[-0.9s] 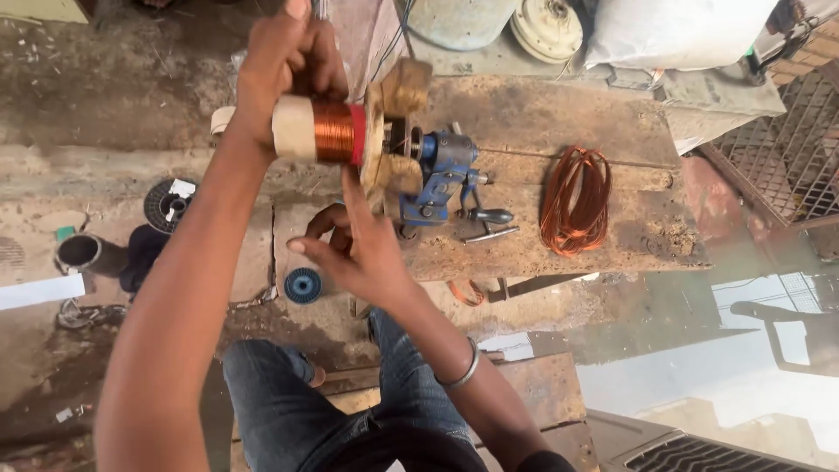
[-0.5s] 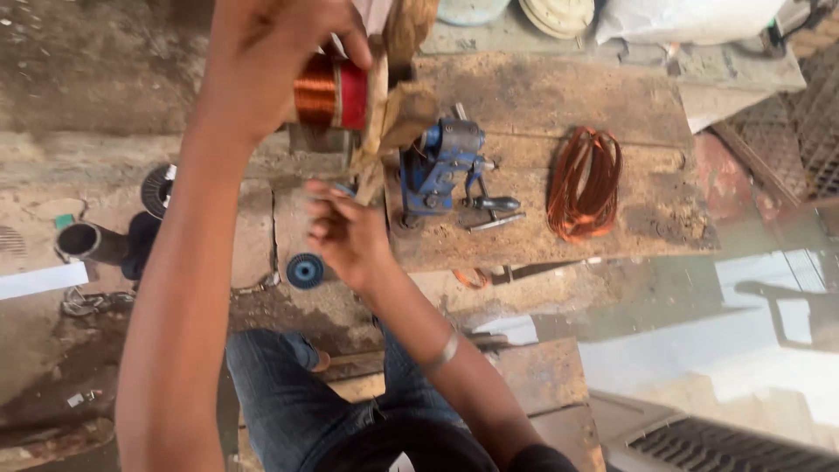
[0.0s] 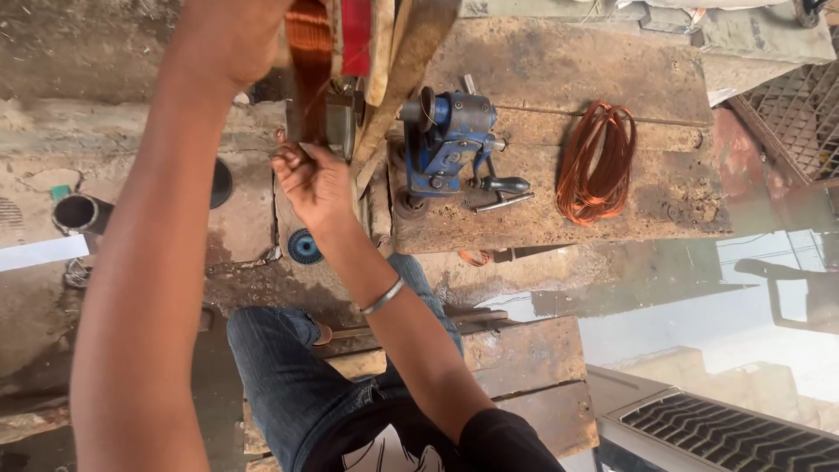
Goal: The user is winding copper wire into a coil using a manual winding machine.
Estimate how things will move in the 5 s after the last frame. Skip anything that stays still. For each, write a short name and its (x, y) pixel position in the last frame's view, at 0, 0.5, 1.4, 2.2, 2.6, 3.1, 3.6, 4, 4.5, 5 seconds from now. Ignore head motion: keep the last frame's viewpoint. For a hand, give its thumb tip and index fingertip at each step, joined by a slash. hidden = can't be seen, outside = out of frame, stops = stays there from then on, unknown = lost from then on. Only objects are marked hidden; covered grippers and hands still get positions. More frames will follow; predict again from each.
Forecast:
copper wire coil: (309, 68) (304, 74) (283, 73) (350, 283) (360, 302) (264, 285) (371, 303) (368, 340) (366, 324) (364, 323)
right hand: (315, 143)/(296, 138) (326, 141)/(302, 129) (286, 134)/(282, 129) (367, 251)/(361, 263) (366, 289)/(373, 280) (381, 263)/(376, 261) (373, 245)/(368, 254) (367, 267)/(363, 260) (376, 260)/(372, 243) (385, 255)/(389, 245)

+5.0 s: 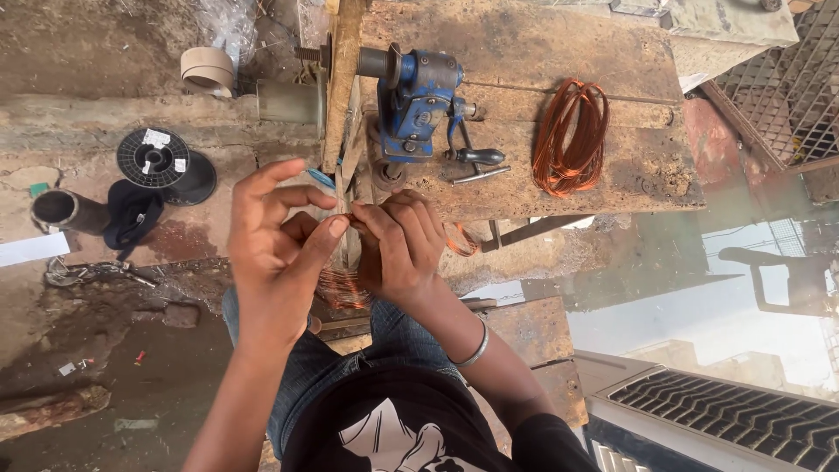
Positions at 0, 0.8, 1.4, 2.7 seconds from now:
copper wire coil: (341, 278) (335, 292) (344, 266) (569, 130)
left hand: (341, 225)/(303, 168) (324, 227)/(293, 208) (258, 256)/(273, 235) (111, 287)/(136, 286)
right hand: (360, 213)/(361, 199) (344, 237)/(352, 234) (414, 285)/(418, 281) (590, 141)/(621, 135)

